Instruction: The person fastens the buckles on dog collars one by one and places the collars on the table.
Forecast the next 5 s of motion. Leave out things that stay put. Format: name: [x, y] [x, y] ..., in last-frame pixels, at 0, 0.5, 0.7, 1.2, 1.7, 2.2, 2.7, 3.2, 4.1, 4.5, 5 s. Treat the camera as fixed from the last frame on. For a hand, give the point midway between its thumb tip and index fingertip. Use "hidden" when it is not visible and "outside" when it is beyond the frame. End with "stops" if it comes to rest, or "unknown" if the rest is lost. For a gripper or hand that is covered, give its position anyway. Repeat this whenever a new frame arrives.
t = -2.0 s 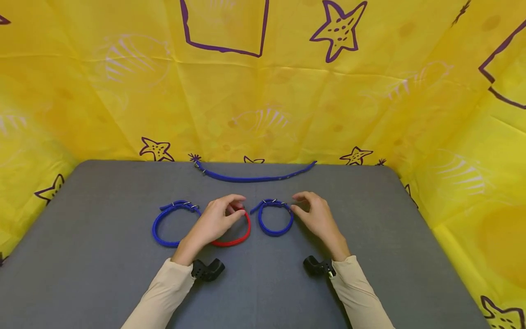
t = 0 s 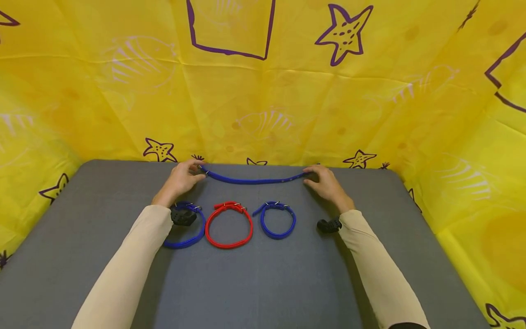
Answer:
large blue dog collar: [256, 182] [256, 182] [256, 185] [256, 190] [256, 189] [257, 191] [257, 195] [257, 195] [260, 204] [259, 220] [260, 241]
left hand: [200, 169] [199, 165] [200, 167] [197, 173] [195, 175] [199, 177] [200, 177] [195, 169] [195, 167] [198, 172] [209, 186]
right hand: [302, 176] [302, 177] [303, 178] [308, 181] [312, 181] [314, 184] [315, 183] [318, 187] [326, 191] [324, 196] [315, 209]

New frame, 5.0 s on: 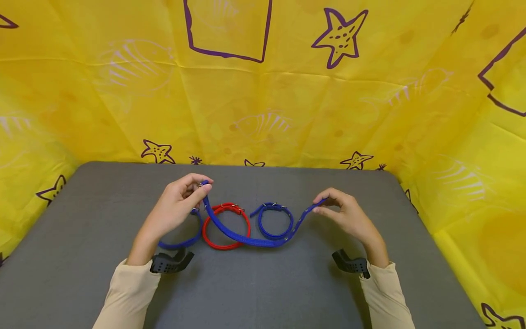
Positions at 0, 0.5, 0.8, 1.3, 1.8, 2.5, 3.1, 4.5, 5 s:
large blue dog collar: [257, 242] [257, 260] [258, 259] [259, 260] [264, 260] [264, 260] [262, 260] stops
left hand: [207, 187] [225, 205] [232, 211] [236, 213] [243, 214] [248, 212] [246, 212] [253, 223] [252, 227]
right hand: [312, 209] [301, 221] [297, 223] [288, 214] [283, 219] [279, 226] [275, 228] [267, 234] [266, 234]

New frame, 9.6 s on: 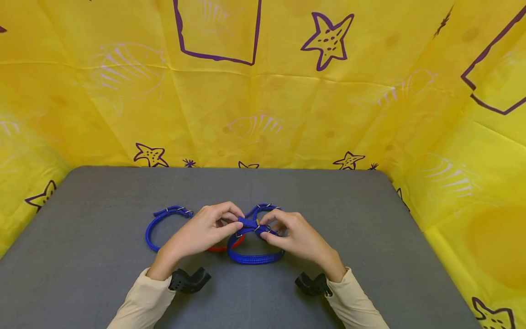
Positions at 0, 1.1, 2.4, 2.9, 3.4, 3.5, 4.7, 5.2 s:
left hand: [240, 224] [246, 231] [234, 241] [238, 238] [237, 237] [237, 238] [240, 242] [244, 239]

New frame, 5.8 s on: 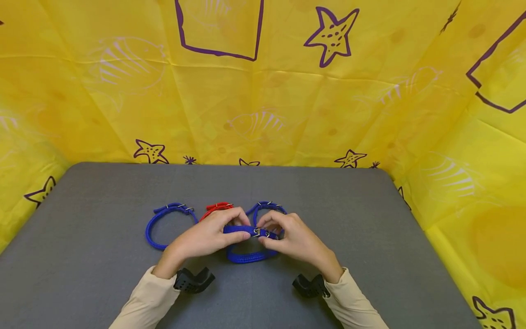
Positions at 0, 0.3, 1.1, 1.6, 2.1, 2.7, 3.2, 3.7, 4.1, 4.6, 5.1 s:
left hand: [245, 235] [242, 232] [248, 234] [248, 236] [248, 233] [253, 237] [256, 231] [255, 231] [255, 232] [252, 223] [250, 220]
right hand: [256, 236] [257, 235] [256, 234] [260, 230] [260, 231] [256, 229] [257, 226] [262, 230] [259, 235] [259, 233] [263, 226]

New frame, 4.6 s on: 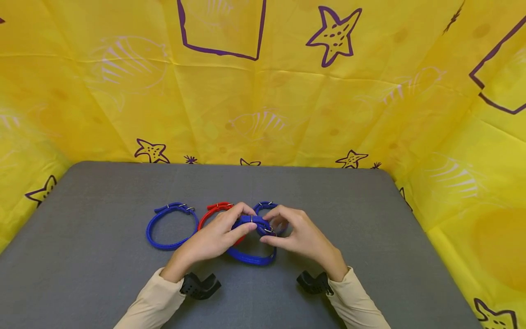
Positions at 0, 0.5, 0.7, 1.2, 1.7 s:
large blue dog collar: [252, 260] [255, 253] [258, 257] [264, 278] [265, 295]
left hand: [254, 224] [252, 221] [252, 224] [251, 241] [249, 252]
right hand: [260, 234] [264, 227] [265, 228] [266, 242] [267, 252]

